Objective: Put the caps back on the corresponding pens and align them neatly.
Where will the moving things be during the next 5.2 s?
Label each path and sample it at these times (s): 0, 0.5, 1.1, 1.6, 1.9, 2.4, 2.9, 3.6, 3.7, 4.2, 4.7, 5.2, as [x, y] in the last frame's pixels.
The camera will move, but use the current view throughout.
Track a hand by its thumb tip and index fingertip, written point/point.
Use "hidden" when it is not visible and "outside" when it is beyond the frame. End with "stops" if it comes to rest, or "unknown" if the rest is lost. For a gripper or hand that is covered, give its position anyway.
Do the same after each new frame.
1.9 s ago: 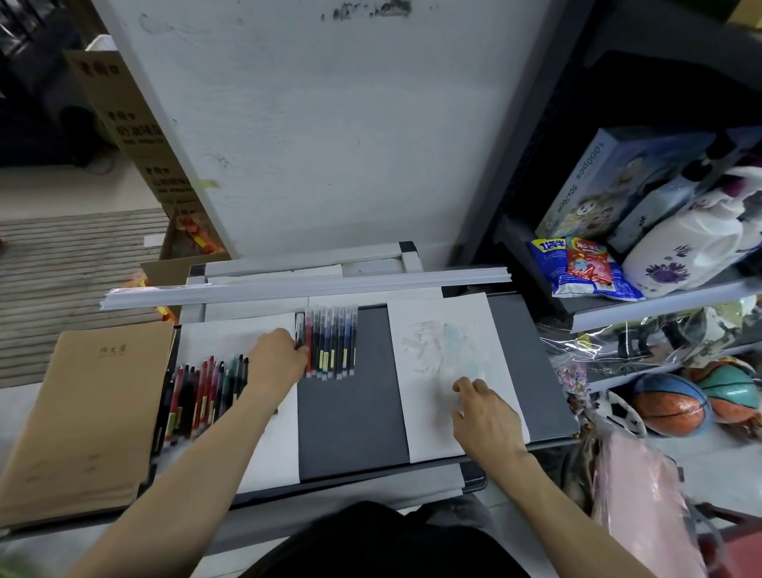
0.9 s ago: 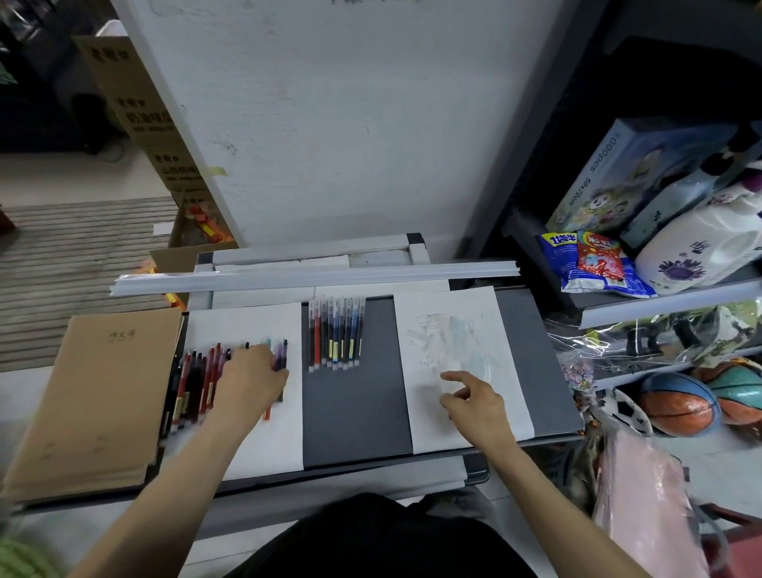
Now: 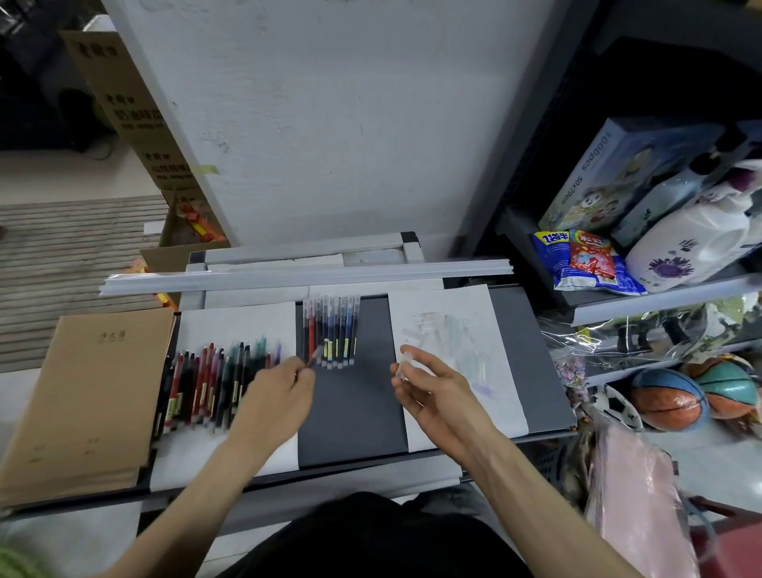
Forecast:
black gel pen: [306, 366] [364, 386] [362, 388] [374, 384] [381, 388] [364, 349] [366, 331] stops
purple gel pen: [277, 355] [277, 355] [277, 355] [277, 355] [277, 355] [277, 355] [277, 355] [281, 357] [281, 357] [283, 358] [341, 374] [354, 386]
clear pen cap: hidden hidden hidden hidden hidden hidden hidden hidden hidden [407, 378] [418, 360] [394, 362]
left hand: [306, 372]/[306, 392] [359, 386]/[350, 416] [359, 387]/[355, 416] [368, 380]/[373, 409] [384, 392]/[380, 417] [366, 356]/[355, 360] [356, 335]/[362, 324] [314, 347]/[313, 342] [289, 358]/[288, 353] [279, 373]/[270, 382] [348, 387]/[351, 396] [359, 391]/[368, 398]
right hand: [402, 368]/[398, 353] [412, 354]/[413, 339] [403, 355]/[403, 343] [399, 371]/[397, 355] [408, 369]/[403, 351] [461, 392]/[459, 370] [443, 382]/[434, 365] [431, 393]/[418, 376] [427, 394]/[414, 378] [406, 384]/[397, 371] [411, 351]/[400, 356] [405, 348]/[395, 351]

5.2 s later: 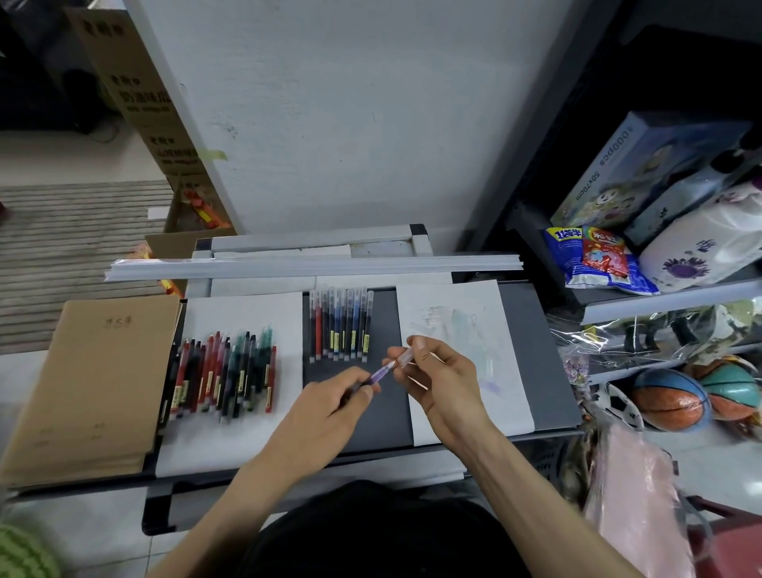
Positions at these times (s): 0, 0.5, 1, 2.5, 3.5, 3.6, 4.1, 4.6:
purple gel pen: [368, 381] [373, 381] [369, 387] [308, 331] stops
red gel pen: [270, 379] [270, 379] [270, 379] hidden [280, 351] [286, 349] [369, 378] [374, 378]
clear pen cap: [404, 356] [386, 369] [382, 376] hidden hidden hidden hidden hidden
clear pen cap: hidden hidden hidden hidden [420, 376] [417, 371] [407, 349] [389, 366]
left hand: [368, 385]/[377, 392] [363, 384]/[378, 399] [361, 394]/[377, 400] [298, 337]/[293, 327] [276, 366]/[272, 370] [285, 353]/[286, 365] [368, 377]/[383, 384] [369, 377]/[383, 395]
right hand: [415, 343]/[405, 345] [400, 354]/[388, 356] [394, 361]/[383, 365] [479, 384]/[475, 390] [419, 371]/[422, 361] [419, 364]/[420, 356] [412, 350]/[408, 334] [395, 365]/[394, 352]

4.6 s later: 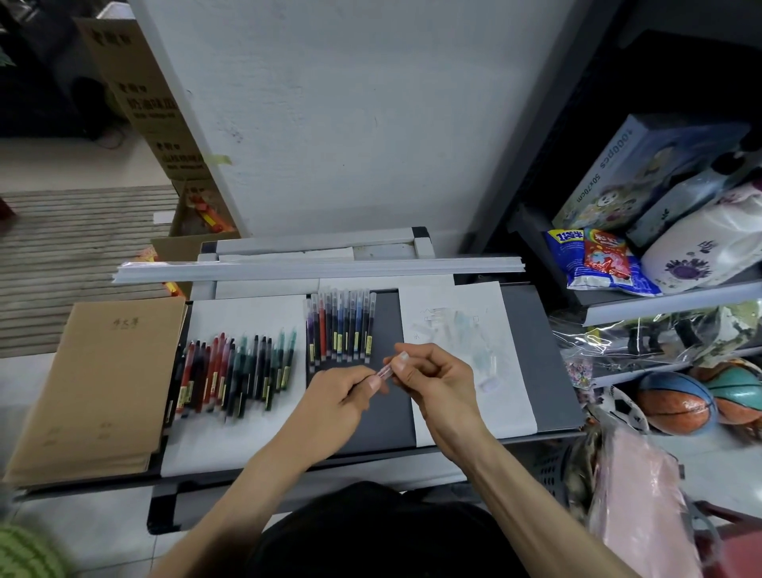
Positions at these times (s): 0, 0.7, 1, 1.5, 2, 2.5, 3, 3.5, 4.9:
red gel pen: [376, 378] [383, 361] [367, 327] [383, 314] [384, 315] [382, 325] stops
green gel pen: [288, 361] [288, 361] [288, 361] [288, 361] [288, 361] [288, 361] [292, 353] [358, 367] [398, 366]
clear pen cap: hidden hidden hidden hidden hidden hidden [453, 378] [436, 362] [415, 348]
left hand: [371, 377]/[385, 394] [377, 371]/[372, 386] [357, 344]/[355, 356] [371, 335]/[376, 331] [376, 331]/[377, 326] [346, 347]/[342, 348] [285, 373]/[277, 381] [335, 375]/[343, 398] [395, 366]/[394, 390]
right hand: [398, 365]/[396, 352] [421, 345]/[424, 332] [470, 391]/[466, 369] [492, 400]/[490, 379] [513, 404]/[493, 387] [502, 401]/[499, 390] [446, 381]/[449, 373] [437, 363]/[436, 355] [426, 334]/[424, 334]

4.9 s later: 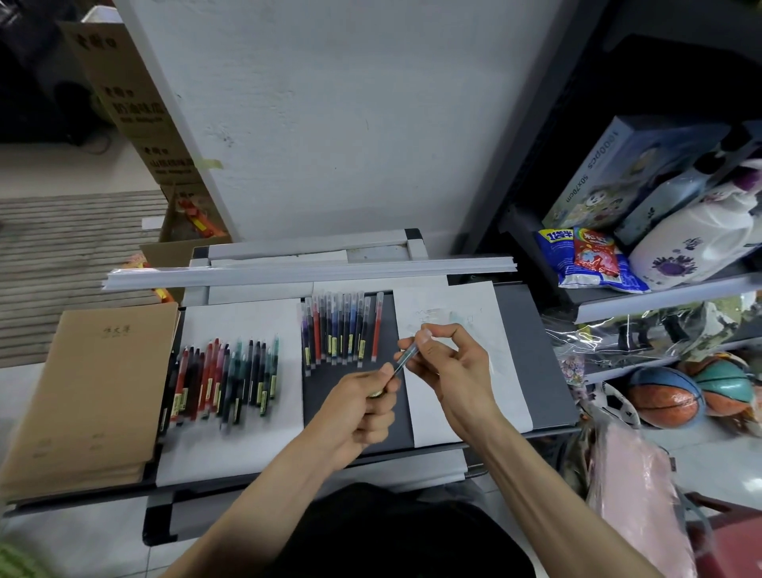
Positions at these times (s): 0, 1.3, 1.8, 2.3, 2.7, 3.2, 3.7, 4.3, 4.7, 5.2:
green gel pen: [396, 367] [299, 334] stops
green gel pen: [274, 368] [274, 368] [274, 368] [285, 360] [321, 352] [412, 380] [408, 386] [384, 383] [326, 400] [314, 433]
clear pen cap: hidden hidden [443, 362] [416, 377] [413, 376] [412, 355] [393, 364] [384, 357] hidden hidden
left hand: [392, 367]/[392, 391] [299, 335]/[292, 336] [274, 359]/[272, 361] [276, 375]/[267, 384] [305, 367]/[292, 383] [377, 375]/[376, 405] [374, 376]/[378, 409] [377, 374]/[387, 393] [324, 397]/[322, 414] [320, 404]/[310, 395]
right hand: [422, 334]/[420, 334] [482, 376]/[474, 371] [445, 367]/[446, 357] [415, 378]/[408, 356] [415, 371]/[418, 358] [421, 348]/[413, 344] [401, 357]/[395, 355] [389, 346]/[382, 343] [440, 387]/[436, 375] [472, 377]/[462, 361]

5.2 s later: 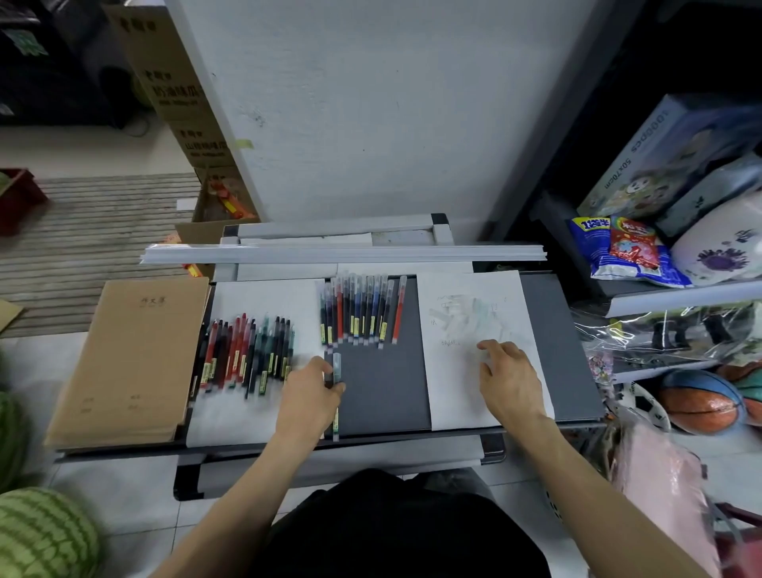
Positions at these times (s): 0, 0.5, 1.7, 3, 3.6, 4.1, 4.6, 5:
green gel pen: [288, 356] [295, 352] [384, 377] [398, 387] [323, 384] [332, 394] stops
clear pen cap: hidden [490, 350] [431, 350] [404, 370] hidden hidden hidden hidden
clear pen cap: hidden hidden hidden hidden hidden hidden [480, 348] [442, 363]
left hand: [340, 382]/[331, 372] [295, 358]/[285, 354] [368, 385]/[365, 400] [392, 386]/[399, 407] [319, 383]/[321, 390] [333, 390]/[324, 385] [286, 361]/[280, 357] [282, 356]/[273, 371]
right hand: [493, 365]/[484, 348] [494, 354]/[489, 350] [435, 345]/[430, 344] [411, 358]/[406, 357] [484, 383]/[481, 361] [477, 364]/[474, 363] [485, 358]/[484, 338] [439, 358]/[430, 335]

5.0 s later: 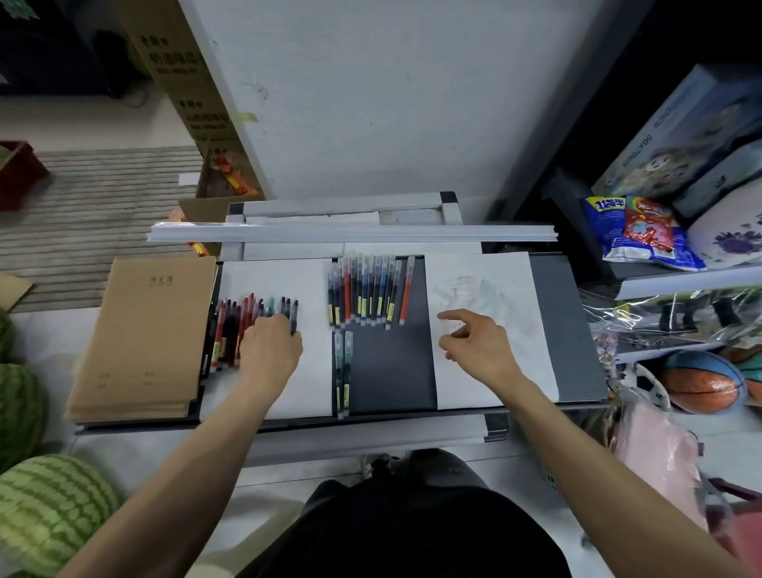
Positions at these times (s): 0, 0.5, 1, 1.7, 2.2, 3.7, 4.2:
black gel pen: [293, 321] [337, 324] [405, 316] [423, 305] [425, 333] [453, 321] [453, 321]
black gel pen: hidden [297, 316] [297, 316] [297, 316] [297, 316] [306, 301] [317, 314]
clear pen cap: [449, 346] [425, 319] [418, 316] [401, 309] [399, 338] hidden hidden
clear pen cap: hidden hidden hidden hidden hidden [460, 335] [457, 315]
left hand: [290, 336]/[282, 351] [344, 330]/[334, 342] [378, 332]/[394, 352] [385, 327]/[398, 352] [389, 356]/[397, 374] [289, 328]/[287, 323] [294, 343]/[293, 342]
right hand: [447, 340]/[437, 317] [430, 320]/[418, 311] [423, 308]/[410, 310] [413, 295]/[395, 296] [404, 326]/[391, 329] [462, 319]/[454, 317] [457, 316]/[447, 308]

